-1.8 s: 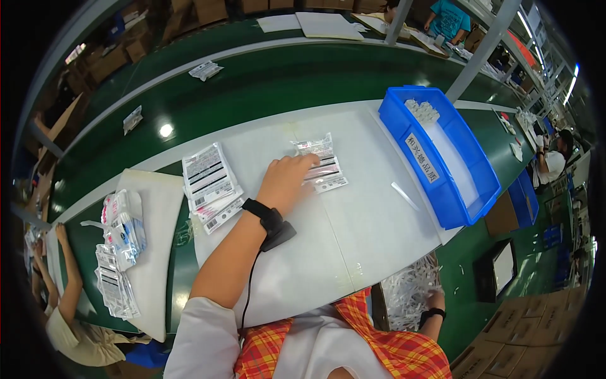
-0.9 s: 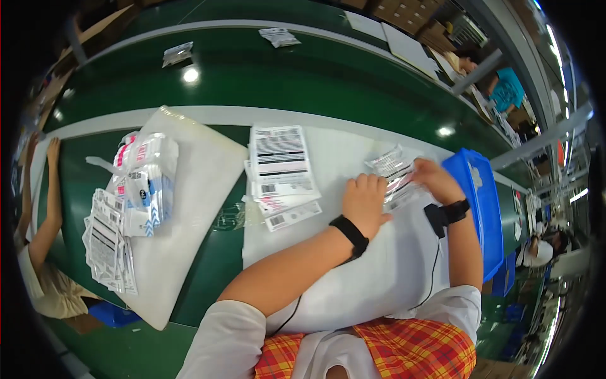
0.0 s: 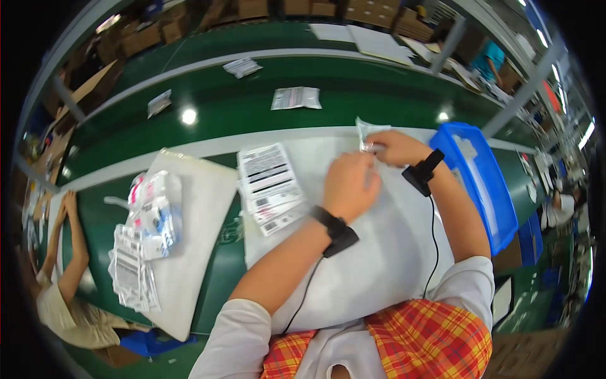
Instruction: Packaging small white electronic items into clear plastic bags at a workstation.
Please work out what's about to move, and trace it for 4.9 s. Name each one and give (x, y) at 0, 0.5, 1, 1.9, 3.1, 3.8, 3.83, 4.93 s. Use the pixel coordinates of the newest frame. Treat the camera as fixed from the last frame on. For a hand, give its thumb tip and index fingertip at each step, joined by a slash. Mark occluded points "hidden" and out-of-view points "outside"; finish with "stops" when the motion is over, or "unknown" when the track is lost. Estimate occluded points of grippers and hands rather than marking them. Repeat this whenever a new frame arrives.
printed clear plastic bag: (372, 138) (368, 198) (361, 196) (358, 185) (402, 184) (386, 162) (384, 161) (369, 181)
left hand: (370, 171)/(371, 161) (356, 217)/(359, 183) (347, 202)/(361, 179) (364, 200)/(366, 178) (390, 195)/(387, 172) (365, 163)/(367, 163) (362, 169)/(364, 168) (353, 200)/(361, 189)
right hand: (372, 156)/(369, 151) (400, 290)/(384, 274) (458, 182)/(456, 167) (378, 225)/(378, 197) (422, 174)/(414, 171) (405, 166)/(397, 163) (406, 171)/(398, 167) (440, 231)/(440, 230)

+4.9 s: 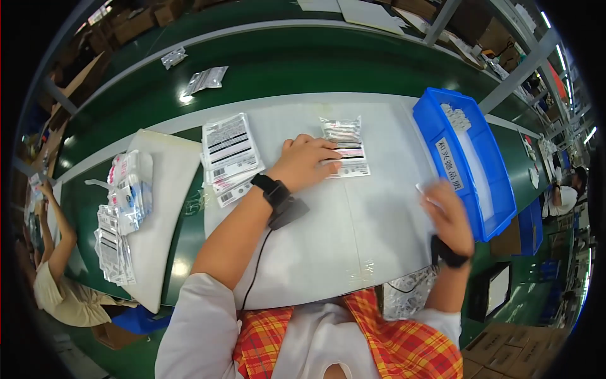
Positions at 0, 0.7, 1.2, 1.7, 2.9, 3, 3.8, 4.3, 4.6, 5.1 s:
printed clear plastic bag: (345, 148) (346, 145) (296, 39) stops
printed clear plastic bag: (231, 147) (231, 147) (231, 147) (254, 143) (330, 151) (331, 149) (341, 156) (339, 149) (337, 154) (331, 149)
white USB charger: hidden hidden hidden hidden hidden hidden hidden (483, 101) (365, 138) (342, 177)
left hand: (329, 169)/(339, 157) (337, 167)/(334, 150) (349, 160)/(334, 138) (346, 162)/(342, 142) (325, 146)/(337, 136) (322, 149)/(335, 138) (331, 162)/(337, 141) (336, 161)/(342, 139) (337, 162)/(347, 144) (340, 156)/(343, 140)
right hand: (427, 210)/(427, 210) (390, 179)/(394, 168) (331, 65)/(332, 67) (291, 130)/(283, 124) (353, 163)/(339, 157) (346, 174)/(333, 164) (471, 128)/(473, 114) (476, 105)/(482, 84) (355, 157)/(370, 127) (343, 191)/(352, 161)

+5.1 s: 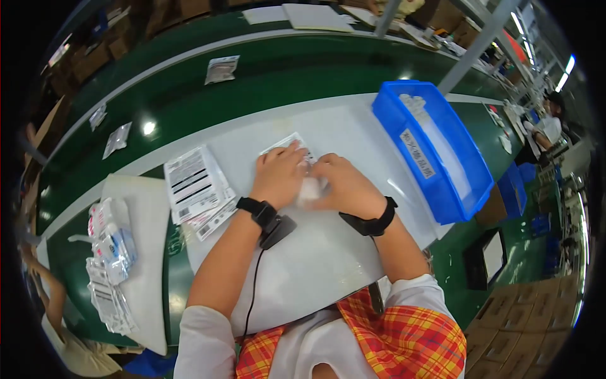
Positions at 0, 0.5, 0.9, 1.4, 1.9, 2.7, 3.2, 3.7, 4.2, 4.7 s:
printed clear plastic bag: (294, 166) (297, 163) (319, 155) (305, 145) (316, 159) (324, 165) (322, 165) (318, 165) (227, 67) (227, 67)
printed clear plastic bag: (194, 183) (194, 183) (194, 183) (194, 183) (194, 183) (194, 183) (194, 183) (194, 183) (194, 183) (280, 102)
white USB charger: (310, 189) (306, 182) (303, 177) (300, 170) hidden hidden hidden hidden hidden hidden
left hand: (304, 169)/(304, 153) (295, 165)/(296, 143) (305, 159)/(302, 145) (283, 138)/(289, 141) (302, 178)/(310, 172) (303, 183)/(310, 171) (309, 184)/(311, 169) (313, 191)/(304, 163) (314, 179)/(301, 150) (307, 167)/(305, 154)
right hand: (314, 203)/(316, 172) (311, 174)/(310, 162) (341, 147)/(335, 141) (318, 148)/(313, 155) (324, 187)/(315, 181) (406, 197)/(405, 195) (469, 255)/(475, 250) (336, 159)/(344, 149) (216, 132)/(216, 125) (274, 128)/(268, 123)

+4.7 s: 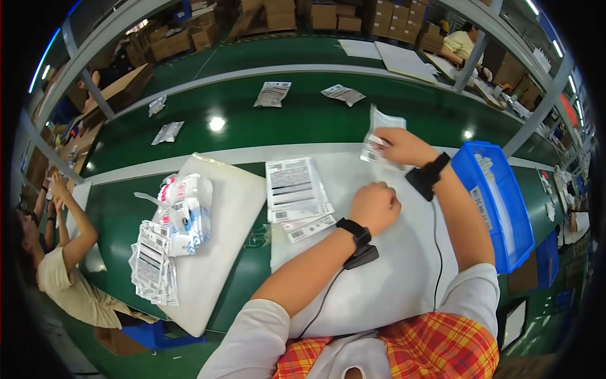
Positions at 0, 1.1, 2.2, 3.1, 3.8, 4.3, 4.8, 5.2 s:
printed clear plastic bag: (383, 138) (385, 206) (377, 192) (398, 187) (406, 198) (408, 201) (411, 199) (406, 200)
left hand: (393, 201)/(392, 189) (375, 212)/(389, 193) (383, 207)/(383, 184) (387, 178)/(385, 182) (382, 213)/(394, 208) (386, 216)/(396, 208) (392, 215)/(399, 208) (387, 221)/(388, 203)
right hand: (373, 160)/(368, 154) (483, 178)/(489, 168) (388, 215)/(392, 197) (405, 195)/(398, 202) (403, 227)/(394, 223) (418, 238)/(420, 236) (477, 337)/(479, 335) (431, 222)/(432, 213)

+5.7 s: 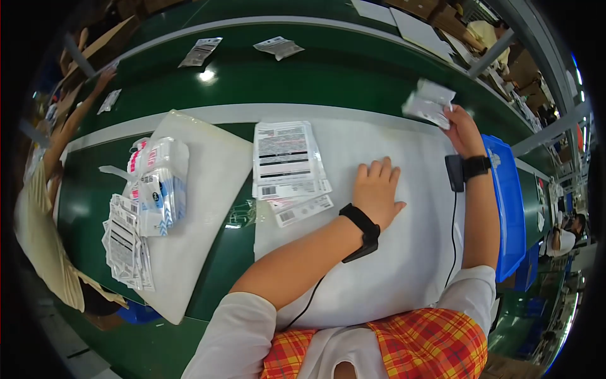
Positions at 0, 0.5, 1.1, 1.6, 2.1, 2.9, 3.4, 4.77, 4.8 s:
printed clear plastic bag: (429, 103) (394, 61) stops
printed clear plastic bag: (285, 159) (284, 166) (392, 195) (398, 197) (394, 195) (377, 178) (387, 179) (408, 188) (408, 189)
white USB charger: hidden hidden hidden hidden (504, 166) (395, 205) hidden hidden hidden
left hand: (400, 201)/(395, 169) (398, 195)/(399, 175) (379, 180)/(388, 167) (382, 208)/(392, 182) (379, 198)/(392, 179) (382, 186)/(384, 165) (381, 188)/(386, 160) (381, 197)/(392, 195) (381, 197)/(392, 195)
right hand: (437, 118)/(433, 111) (285, 173)/(282, 162) (386, 223)/(377, 207) (500, 182)/(501, 173) (510, 156)/(504, 155) (399, 213)/(410, 181) (395, 193)/(398, 176) (417, 206)/(412, 200) (410, 209)/(405, 203)

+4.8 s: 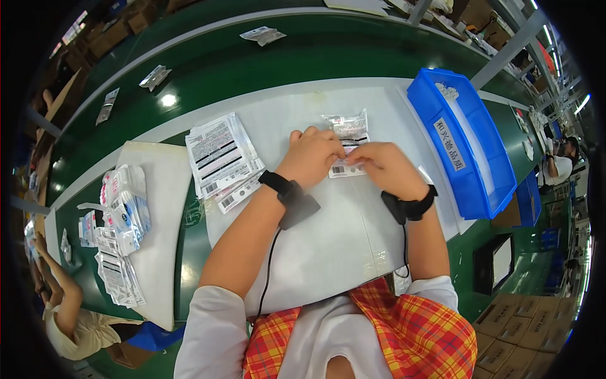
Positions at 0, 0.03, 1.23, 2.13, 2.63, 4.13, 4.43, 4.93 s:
printed clear plastic bag: (347, 143) (347, 144) (351, 142) (319, 42) (209, 42) stops
printed clear plastic bag: (218, 154) (218, 154) (218, 154) (218, 154) (224, 149) (329, 144) (325, 142) (317, 136)
white USB charger: hidden hidden hidden hidden hidden (481, 67) (373, 83) (338, 149)
left hand: (330, 161)/(342, 156) (330, 161)/(342, 156) (335, 162)/(340, 150) (343, 158)/(323, 140) (340, 143)/(335, 131) (317, 154)/(329, 128) (315, 152)/(325, 128) (326, 142)/(324, 127)
right hand: (369, 160)/(361, 155) (362, 165)/(355, 160) (468, 251)/(473, 238) (325, 29)/(319, 36) (240, 155)/(229, 151) (474, 65)/(486, 61) (373, 94)/(372, 68) (335, 169)/(335, 133)

